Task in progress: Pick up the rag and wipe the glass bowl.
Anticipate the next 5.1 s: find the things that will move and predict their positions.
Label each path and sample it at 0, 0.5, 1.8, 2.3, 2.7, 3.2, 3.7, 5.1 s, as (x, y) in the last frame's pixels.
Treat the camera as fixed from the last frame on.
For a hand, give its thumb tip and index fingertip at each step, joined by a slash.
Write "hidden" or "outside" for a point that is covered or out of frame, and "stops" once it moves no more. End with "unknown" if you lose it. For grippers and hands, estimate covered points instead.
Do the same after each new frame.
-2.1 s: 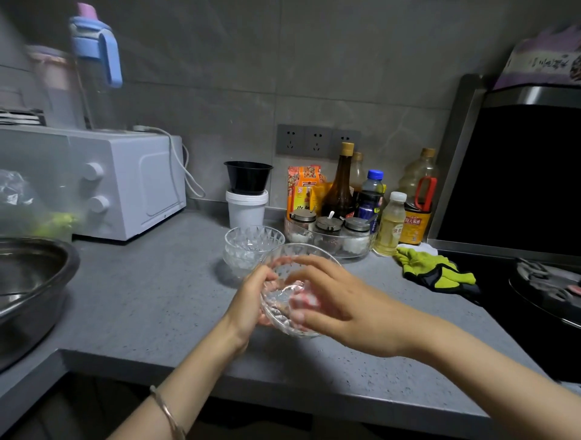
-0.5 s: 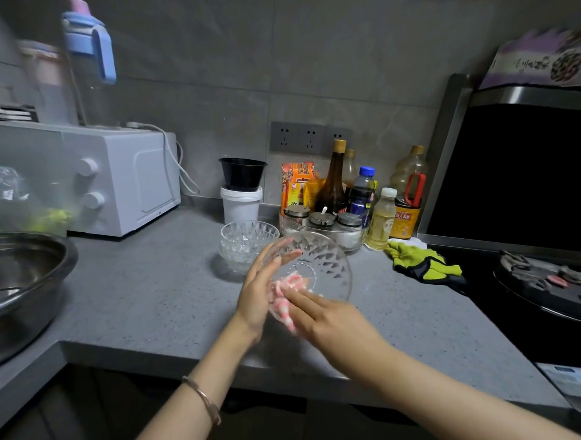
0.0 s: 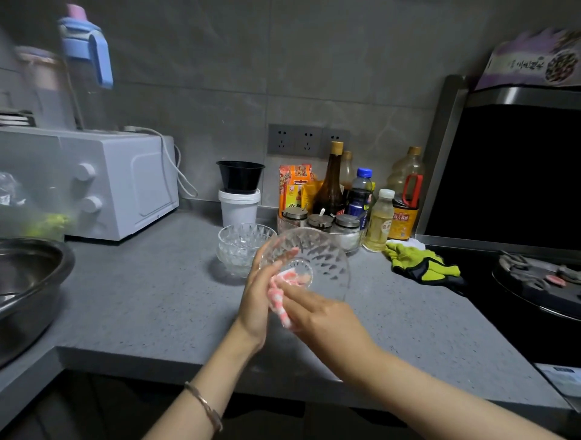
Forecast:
patterned clear glass bowl: (304, 272) (310, 265) (318, 275) (321, 317) (320, 300) (313, 296) (303, 310) (324, 298)
pink and white striped rag: (283, 292) (291, 289) (295, 299) (325, 298) (295, 304) (306, 302) (329, 304) (345, 289)
left hand: (281, 264)/(288, 238) (293, 269)/(293, 240) (299, 273)/(297, 241) (318, 279)/(330, 269) (303, 262)/(316, 256) (291, 265)/(308, 257) (305, 257)/(310, 285) (326, 245)/(307, 285)
right hand: (286, 322)/(271, 299) (290, 322)/(278, 297) (289, 334)/(282, 310) (364, 289)/(318, 283) (307, 357)/(301, 289) (298, 341)/(309, 301) (318, 326)/(325, 317) (330, 246)/(334, 285)

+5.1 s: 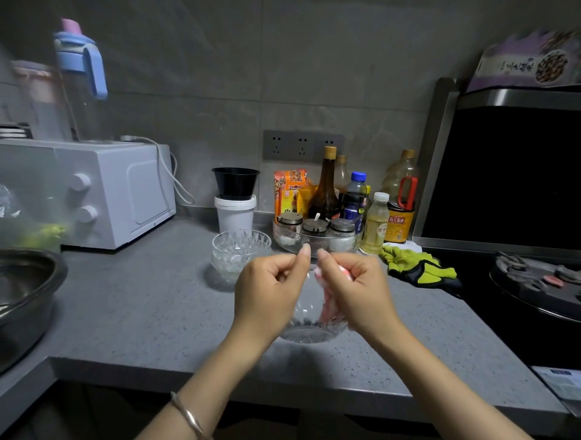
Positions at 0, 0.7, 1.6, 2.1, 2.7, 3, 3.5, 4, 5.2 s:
patterned clear glass bowl: (310, 304) (308, 289) (317, 294) (317, 283) (319, 288) (317, 299) (297, 279) (291, 278) (323, 310)
pink and white striped rag: (331, 295) (334, 280) (343, 283) (352, 277) (353, 280) (342, 281) (359, 270) (319, 275) (334, 268)
left hand: (312, 251)/(294, 291) (287, 230)/(297, 267) (307, 230)/(301, 280) (284, 224)/(297, 261) (288, 226)/(297, 271) (313, 242)/(315, 273) (259, 232)/(281, 251) (258, 246)/(287, 268) (297, 264)/(316, 279)
right hand: (316, 252)/(320, 291) (328, 228)/(332, 275) (332, 238)/(336, 279) (345, 230)/(345, 271) (343, 230)/(342, 273) (331, 231)/(337, 272) (384, 239)/(352, 248) (286, 300)/(281, 255) (328, 249)/(308, 252)

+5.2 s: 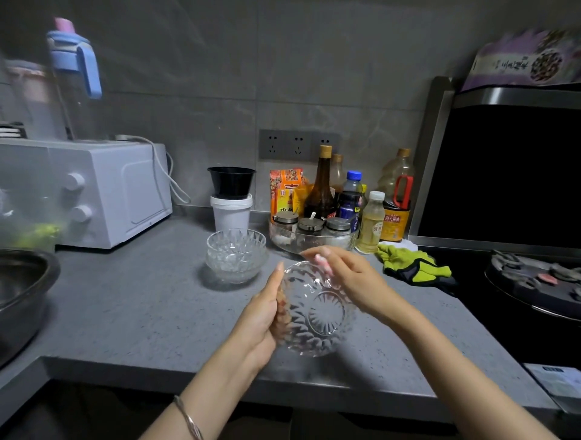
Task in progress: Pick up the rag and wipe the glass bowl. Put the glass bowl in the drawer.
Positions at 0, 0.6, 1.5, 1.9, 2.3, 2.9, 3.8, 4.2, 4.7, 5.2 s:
patterned clear glass bowl: (315, 308) (343, 311) outside outside outside outside outside outside hidden hidden
pink and white striped rag: (325, 267) (373, 334) (373, 334) (373, 334) (373, 334) (373, 334) (373, 334) (373, 334) (373, 334) (356, 326)
left hand: (289, 263)/(309, 278) (326, 269)/(325, 301) outside outside outside outside outside outside (421, 324)/(417, 310) (341, 325)/(346, 314)
right hand: (320, 248)/(301, 251) (400, 281)/(382, 267) outside outside outside outside outside outside (473, 348)/(466, 301) (366, 349)/(368, 338)

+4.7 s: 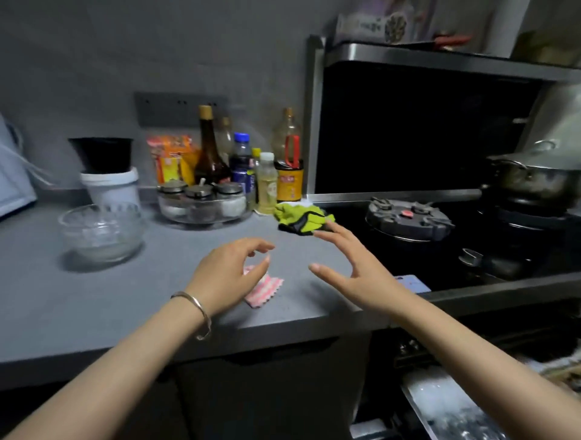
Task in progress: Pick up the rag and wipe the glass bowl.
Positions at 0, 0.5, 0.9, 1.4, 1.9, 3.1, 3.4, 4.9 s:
patterned clear glass bowl: (103, 228) (103, 228) (103, 228) (103, 228) (103, 228) (108, 196) (134, 226) (150, 245)
pink and white striped rag: (261, 287) (245, 280) (229, 271) (149, 250) (146, 239) (198, 200) (137, 205) (181, 216)
left hand: (272, 257)/(275, 247) (210, 276)/(218, 266) (199, 253)/(199, 248) (128, 203)/(131, 203) (121, 191)/(131, 195) (76, 170)/(94, 189) (74, 175)/(95, 206) (72, 194)/(111, 216)
right hand: (308, 265)/(309, 229) (238, 293)/(243, 284) (226, 238)/(218, 250) (111, 251)/(106, 246) (108, 250)/(97, 235) (182, 170)/(168, 178) (100, 174)/(94, 162) (138, 180)/(133, 214)

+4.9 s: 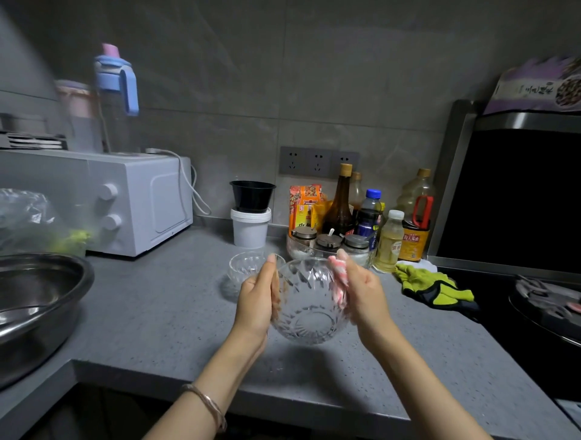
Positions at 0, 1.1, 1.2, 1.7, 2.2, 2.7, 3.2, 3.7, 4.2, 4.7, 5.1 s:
patterned clear glass bowl: (310, 300) (306, 295) (305, 298) (300, 301) (310, 290) (309, 305) (300, 300) (311, 294) (304, 303) (317, 289) (324, 292)
pink and white striped rag: (340, 278) (340, 269) (337, 277) (319, 273) (332, 262) (326, 280) (301, 281) (349, 276) (331, 281) (350, 267) (362, 279)
left hand: (277, 253)/(292, 272) (270, 244)/(287, 266) (271, 245)/(286, 264) (280, 241)/(289, 271) (277, 240)/(290, 259) (312, 245)/(296, 293) (290, 245)/(308, 268) (274, 247)/(296, 264) (279, 248)/(292, 274) (280, 249)/(293, 261) (282, 256)/(315, 276)
right hand: (333, 250)/(326, 282) (331, 246)/(316, 265) (328, 248)/(321, 282) (325, 270)/(306, 247) (336, 246)/(316, 247) (321, 248)/(320, 287) (297, 282)/(292, 246) (341, 249)/(323, 265) (335, 280)/(321, 251) (357, 251)/(338, 241) (371, 251)/(344, 281)

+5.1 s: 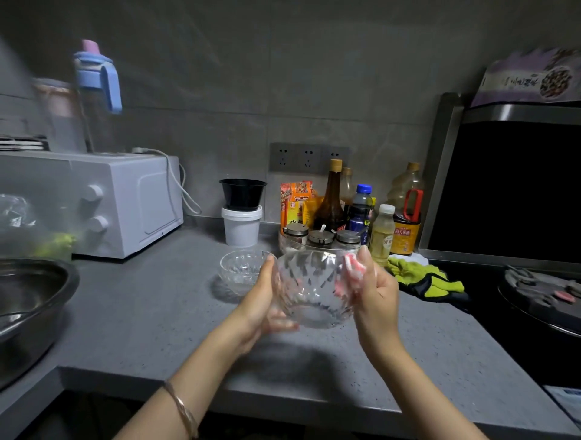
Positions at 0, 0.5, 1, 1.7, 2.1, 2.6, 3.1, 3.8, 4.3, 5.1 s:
patterned clear glass bowl: (316, 289) (300, 299) (297, 289) (306, 298) (313, 278) (301, 285) (290, 307) (297, 297) (300, 305) (314, 297)
pink and white striped rag: (351, 274) (301, 324) (271, 304) (292, 316) (301, 296) (303, 303) (305, 302) (309, 297) (316, 301) (292, 306)
left hand: (271, 254)/(306, 272) (275, 271)/(296, 268) (264, 265)/(277, 252) (275, 270)/(290, 257) (291, 286)/(290, 248) (280, 287)/(283, 249) (272, 277)/(286, 251) (280, 283)/(284, 249) (281, 285)/(293, 258) (284, 286)/(292, 260)
right hand: (360, 246)/(334, 277) (288, 308)/(271, 279) (275, 359)/(249, 301) (306, 349)/(278, 323) (296, 339)/(277, 306) (307, 328)/(284, 318) (314, 330)/(296, 321) (318, 331)/(299, 318) (331, 334)/(311, 321) (296, 354)/(271, 319)

